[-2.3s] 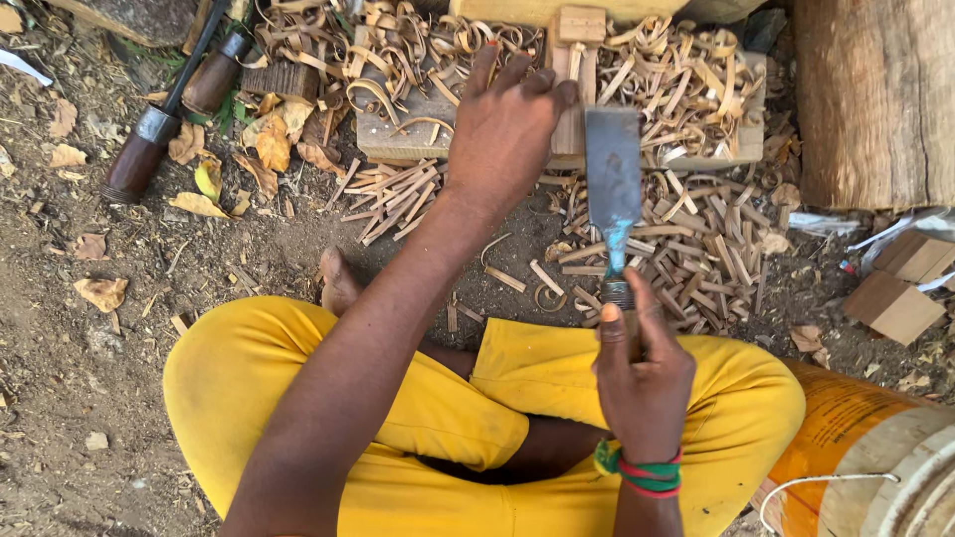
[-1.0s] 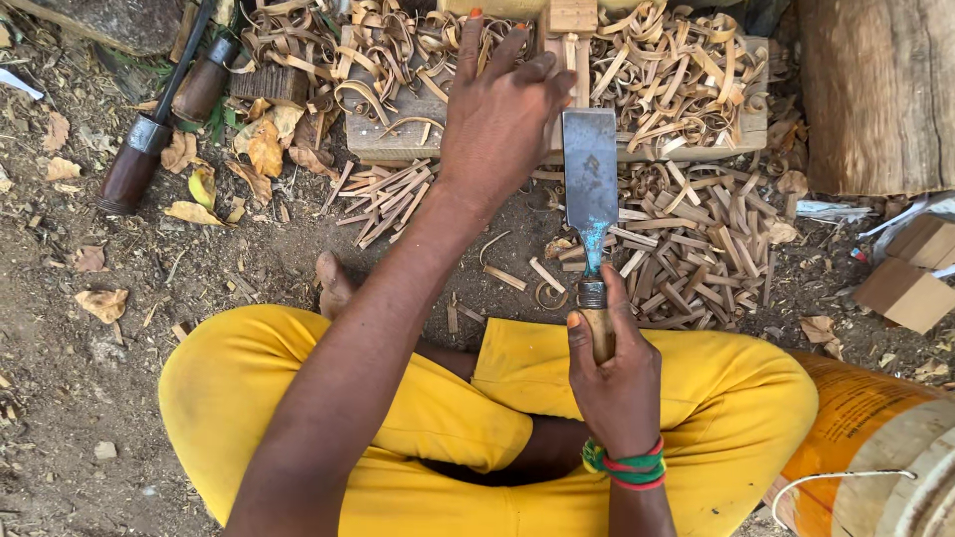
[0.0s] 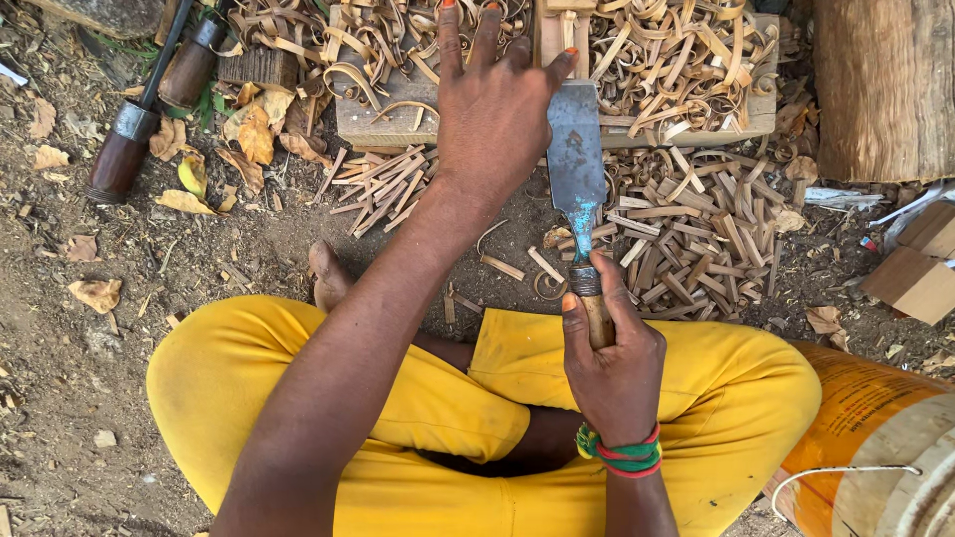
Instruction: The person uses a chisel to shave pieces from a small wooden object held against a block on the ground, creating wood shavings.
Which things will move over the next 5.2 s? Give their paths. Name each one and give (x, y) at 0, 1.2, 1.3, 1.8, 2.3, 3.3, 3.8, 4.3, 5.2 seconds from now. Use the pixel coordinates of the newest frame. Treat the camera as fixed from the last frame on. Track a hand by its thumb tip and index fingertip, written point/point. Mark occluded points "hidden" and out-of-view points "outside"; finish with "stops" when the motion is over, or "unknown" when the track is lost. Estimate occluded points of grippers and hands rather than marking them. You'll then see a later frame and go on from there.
wide flat chisel with wooden handle: (580, 215) (579, 184) (576, 163) (641, 200) (586, 230) (581, 225) (589, 223) (573, 218) (575, 217)
left hand: (516, 95)/(566, 59) (579, 167)/(578, 128) (576, 148)/(580, 102) (533, 89)/(570, 50) (545, 97)/(556, 88) (510, 94)/(559, 57) (511, 89)/(566, 52) (518, 99)/(568, 58) (523, 98)/(566, 52)
right hand: (568, 296)/(597, 255) (563, 272)/(588, 220) (558, 256)/(584, 203) (614, 291)/(632, 247) (570, 304)/(595, 264) (558, 297)/(587, 253) (568, 301)/(592, 256) (559, 298)/(580, 256) (561, 298)/(584, 259)

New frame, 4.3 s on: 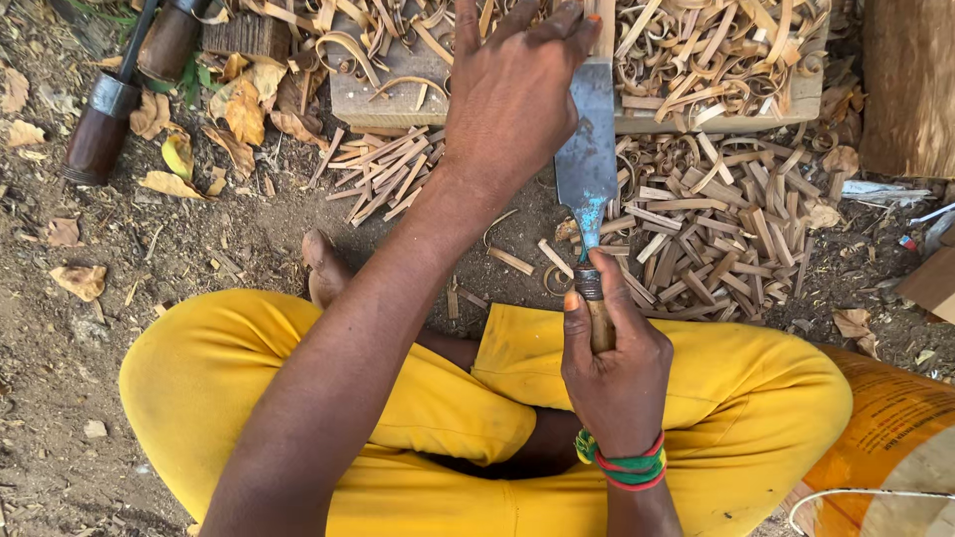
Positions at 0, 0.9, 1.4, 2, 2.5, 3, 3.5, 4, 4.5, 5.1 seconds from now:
wide flat chisel with wooden handle: (589, 209) (591, 207) (591, 205) (590, 222) (591, 134) (646, 223) (607, 219) (612, 208) (605, 171) (670, 208)
left hand: (533, 76)/(589, 30) (538, 75)/(588, 23) (539, 80)/(587, 29) (596, 207)/(594, 165) (589, 125)/(595, 115) (542, 57)/(594, 11) (547, 78)/(588, 41) (558, 89)/(596, 43) (613, 128)/(614, 83) (578, 78)/(607, 40)
right hand: (571, 295)/(596, 250) (574, 294)/(600, 253) (575, 292)/(599, 247) (577, 321)/(600, 267) (569, 222)/(594, 165) (612, 314)/(650, 259) (591, 304)/(620, 260) (593, 301)/(618, 251) (581, 264)/(604, 206) (639, 280)/(657, 237)

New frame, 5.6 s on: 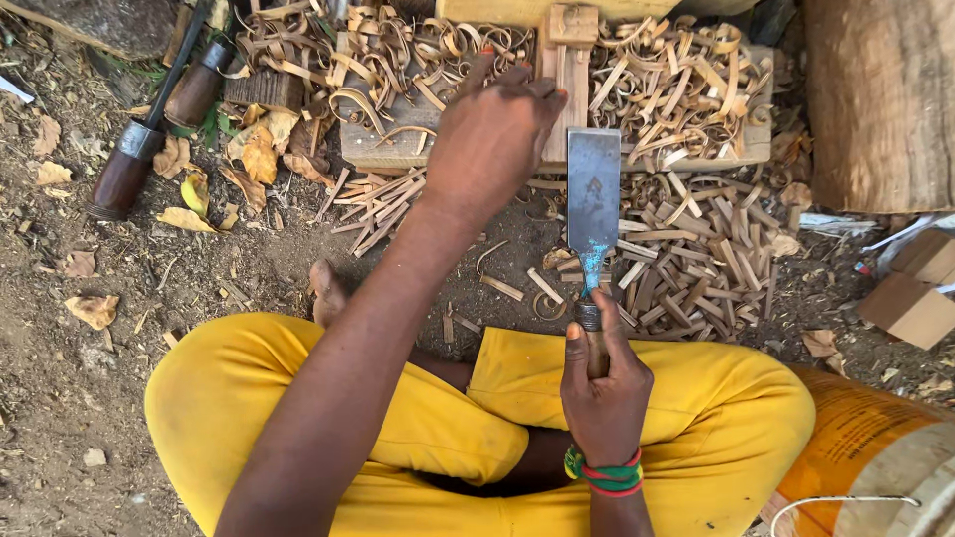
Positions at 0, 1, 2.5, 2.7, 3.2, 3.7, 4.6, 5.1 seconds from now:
wide flat chisel with wooden handle: (592, 254) (595, 254) (576, 174) (640, 204) (608, 255) (583, 232) (574, 171) (613, 255)
left hand: (549, 112)/(553, 112) (526, 126)/(565, 106) (565, 155)/(584, 103) (529, 117)/(557, 68) (548, 110)/(576, 78) (558, 127)/(570, 89) (548, 109)/(561, 92) (534, 122)/(570, 95)
right hand: (574, 326)/(597, 293) (574, 331)/(599, 292) (556, 261)/(576, 205) (602, 286)/(631, 241) (588, 332)/(613, 295) (568, 310)/(588, 265) (553, 255)/(575, 207) (589, 330)/(613, 291)

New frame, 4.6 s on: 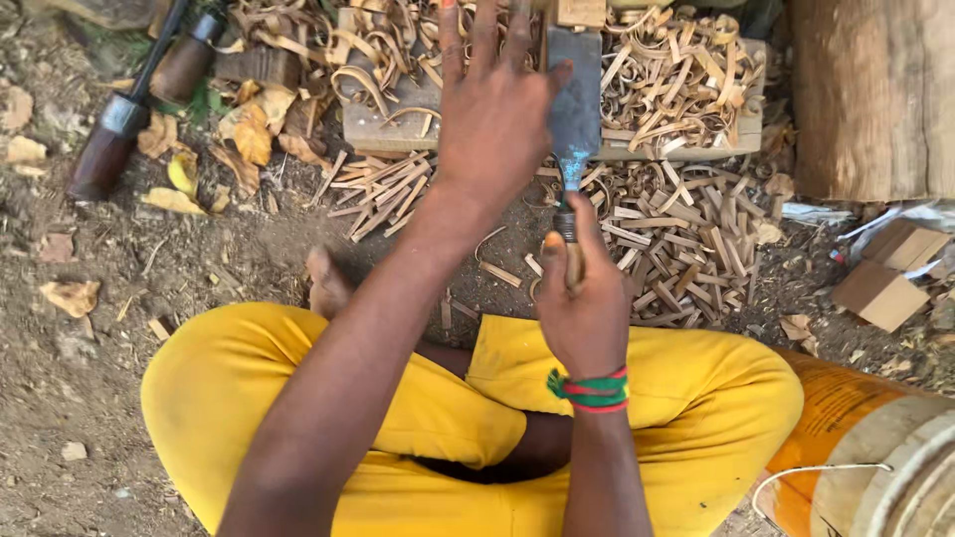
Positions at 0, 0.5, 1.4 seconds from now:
wide flat chisel with wooden handle: (573, 158) (607, 242) (574, 231)
left hand: (546, 95)/(560, 79) (531, 108)/(567, 82) (519, 103)/(561, 79)
right hand: (551, 241)/(573, 194) (584, 316)/(606, 277) (556, 311)/(583, 269)

